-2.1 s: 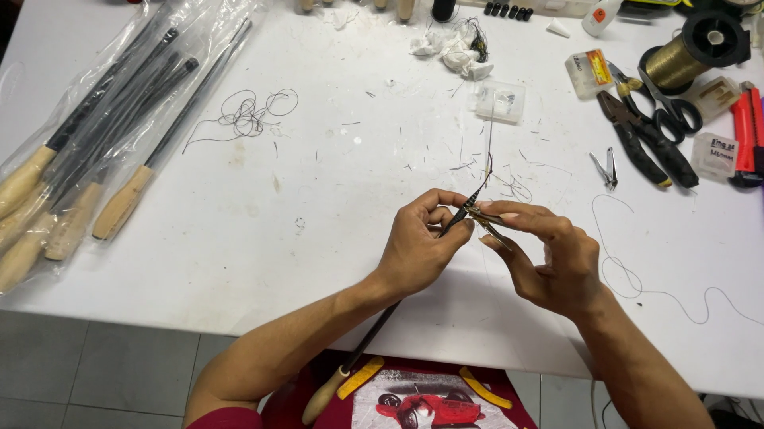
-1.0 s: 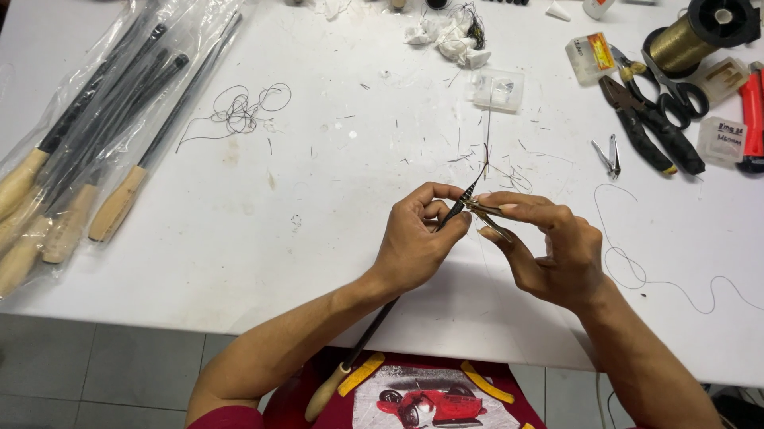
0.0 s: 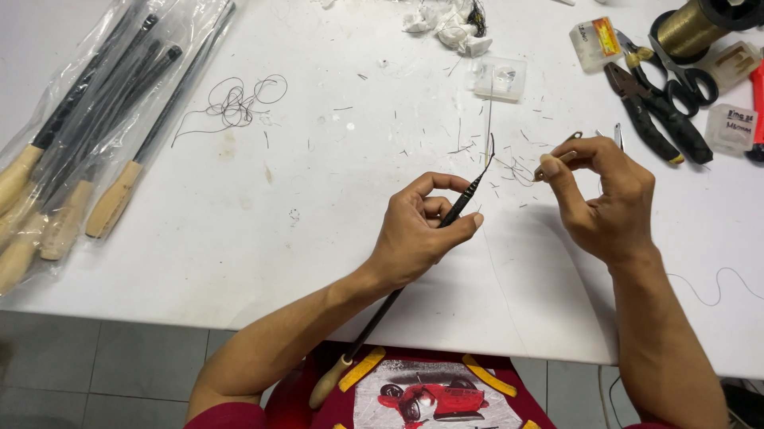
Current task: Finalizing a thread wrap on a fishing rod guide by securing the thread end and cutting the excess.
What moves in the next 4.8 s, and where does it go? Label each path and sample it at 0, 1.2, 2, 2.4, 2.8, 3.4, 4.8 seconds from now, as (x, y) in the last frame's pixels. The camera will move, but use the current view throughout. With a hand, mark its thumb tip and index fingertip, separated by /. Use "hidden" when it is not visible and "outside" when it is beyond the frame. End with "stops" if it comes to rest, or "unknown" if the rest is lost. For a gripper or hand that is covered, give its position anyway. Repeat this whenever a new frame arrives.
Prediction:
black fishing rod with wooden handle: (396, 293) (410, 281) (412, 281) (412, 282) (413, 282) (413, 282) (406, 286)
gold nail clipper: (556, 158) (510, 226) (503, 228) (502, 229) (502, 229) (502, 228) (567, 178)
left hand: (478, 216)/(469, 196) (489, 226)/(481, 232) (483, 236)/(481, 233) (483, 236)/(481, 233) (483, 238)/(482, 235) (484, 240)/(482, 237) (485, 226)/(483, 232)
right hand: (546, 157)/(557, 159) (505, 249)/(554, 227) (494, 251)/(536, 235) (494, 253)/(536, 237) (495, 254)/(537, 240) (496, 251)/(537, 239) (507, 226)/(482, 227)

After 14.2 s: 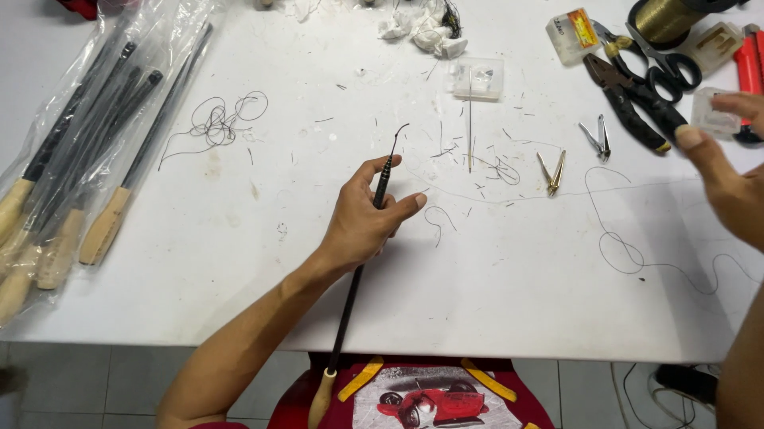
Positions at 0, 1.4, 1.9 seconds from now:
black fishing rod with wooden handle: (357, 276) (382, 305) (388, 311)
left hand: (422, 197)/(401, 163) (440, 243)/(425, 191) (446, 252)/(442, 201)

